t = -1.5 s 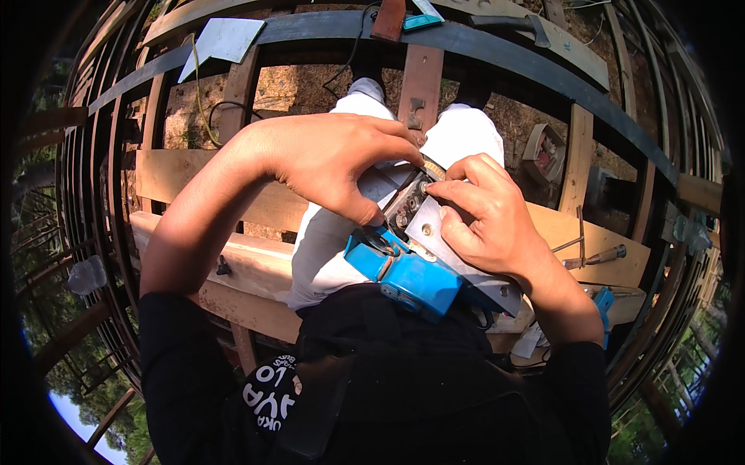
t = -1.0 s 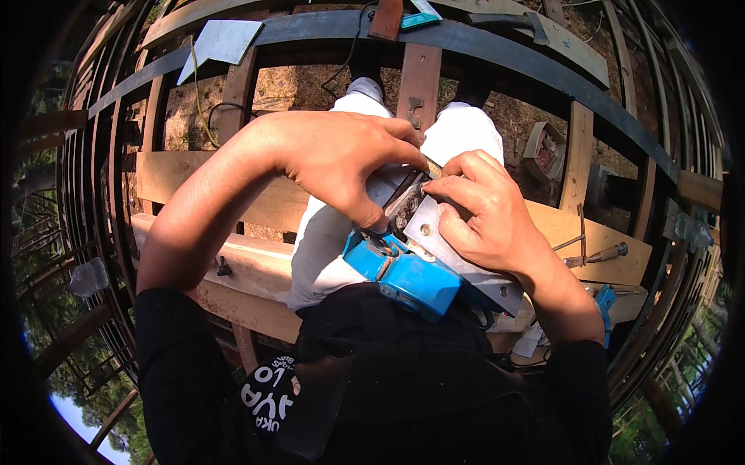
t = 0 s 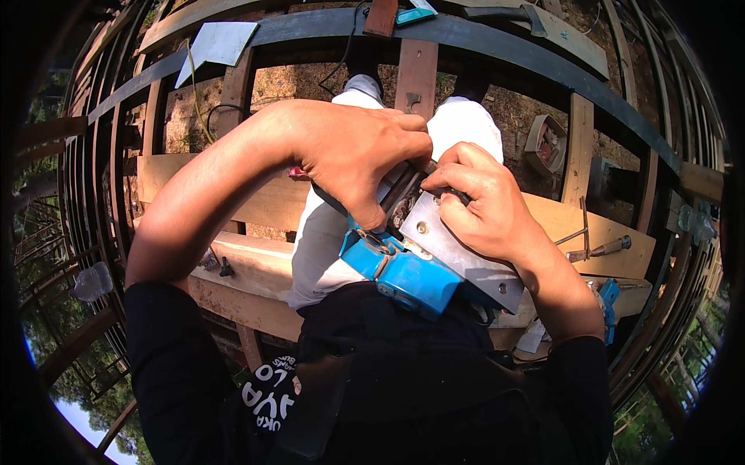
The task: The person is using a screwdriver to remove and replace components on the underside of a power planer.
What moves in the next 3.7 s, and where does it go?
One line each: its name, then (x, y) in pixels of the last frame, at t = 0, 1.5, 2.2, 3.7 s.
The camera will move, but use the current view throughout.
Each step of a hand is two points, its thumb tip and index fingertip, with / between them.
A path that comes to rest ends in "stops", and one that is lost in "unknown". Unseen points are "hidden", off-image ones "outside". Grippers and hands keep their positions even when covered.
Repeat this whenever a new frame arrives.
blue power planer: (414, 244) (413, 241) (407, 236) (411, 226)
slotted metal planer blade plate: (398, 193) (393, 194) (369, 153) (238, 215)
left hand: (369, 219)/(414, 162) (364, 226)/(411, 166) (329, 174)/(372, 101) (325, 114)/(357, 113)
right hand: (452, 200)/(437, 187) (443, 212)/(417, 194) (449, 209)/(430, 193) (455, 296)/(485, 207)

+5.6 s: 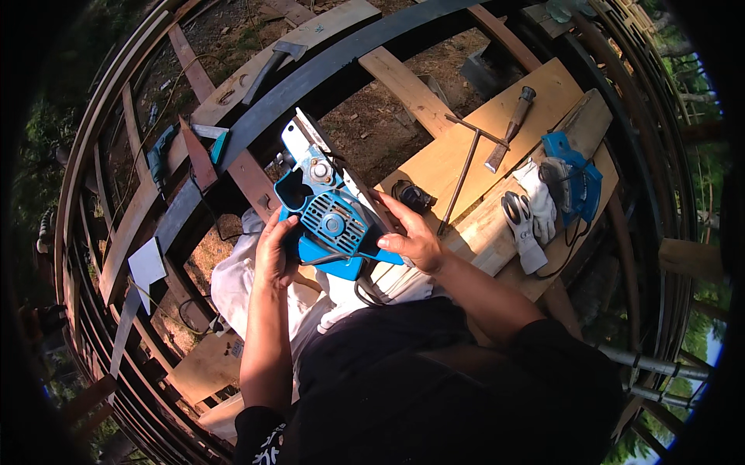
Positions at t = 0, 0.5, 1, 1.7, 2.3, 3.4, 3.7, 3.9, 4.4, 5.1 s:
blue power planer: (328, 207) (356, 182) (383, 168) (443, 155) (468, 152) (461, 158) (448, 172) stops
steel try square with teal handle: (213, 135) (213, 135) (213, 135) (213, 135) (213, 135) (213, 135) (213, 135) (213, 135) (213, 135) (227, 108)
left hand: (293, 218)/(299, 200) (339, 204)/(345, 199) (363, 189)/(352, 189) (437, 170)/(424, 150) (488, 175)/(470, 158) (358, 173)/(347, 166) (259, 286)/(255, 280) (232, 341)/(231, 339) (256, 355)/(245, 351) (251, 350)/(242, 345)
right hand: (381, 240)/(373, 195) (394, 240)/(410, 188) (425, 222)/(424, 182) (482, 161)/(478, 162) (495, 168)/(501, 166) (468, 150)/(487, 139) (354, 205)/(342, 187) (341, 156)/(344, 151) (252, 131)/(259, 119) (244, 94)/(253, 93)

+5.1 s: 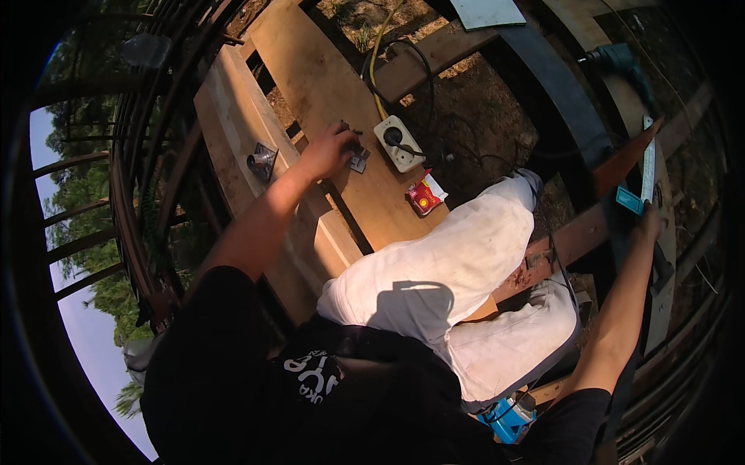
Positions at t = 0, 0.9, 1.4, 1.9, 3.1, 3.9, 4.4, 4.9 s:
slotted metal planer blade plate: (357, 153) (335, 136) (493, 326) (473, 358) (460, 353) stops
steel try square with teal handle: (645, 174) (637, 392) (521, 415) (505, 385) (486, 366) (483, 366) (485, 366) (485, 360)
left hand: (349, 154)/(356, 141) (338, 134)/(340, 122) (499, 321)/(508, 298) (482, 356)/(489, 338) (462, 339)/(471, 335) stops
right hand: (649, 198)/(644, 199) (616, 419)/(629, 389) (493, 406)/(504, 383) (473, 381)/(477, 381) (472, 379)/(501, 361) (480, 382)/(500, 363) (478, 382)/(498, 362) (476, 376)/(497, 357)

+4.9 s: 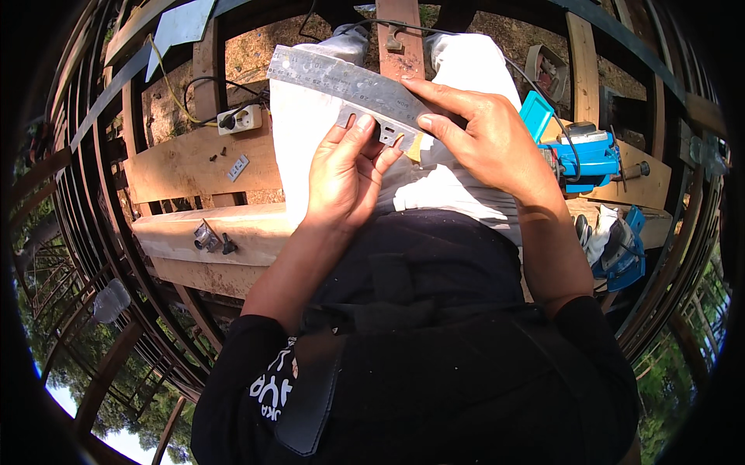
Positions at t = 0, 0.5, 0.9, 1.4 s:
slotted metal planer blade plate: (380, 128) (376, 122) (392, 119) (448, 101)
steel try square with teal handle: (390, 95) (398, 67) (391, 63) (404, 39)
left hand: (362, 119)/(370, 112) (352, 112)/(368, 95) (380, 129)/(387, 95) (419, 156)/(415, 88)
right hand: (430, 122)/(411, 86) (437, 106)/(422, 67) (404, 163)/(413, 111) (433, 115)/(437, 97)

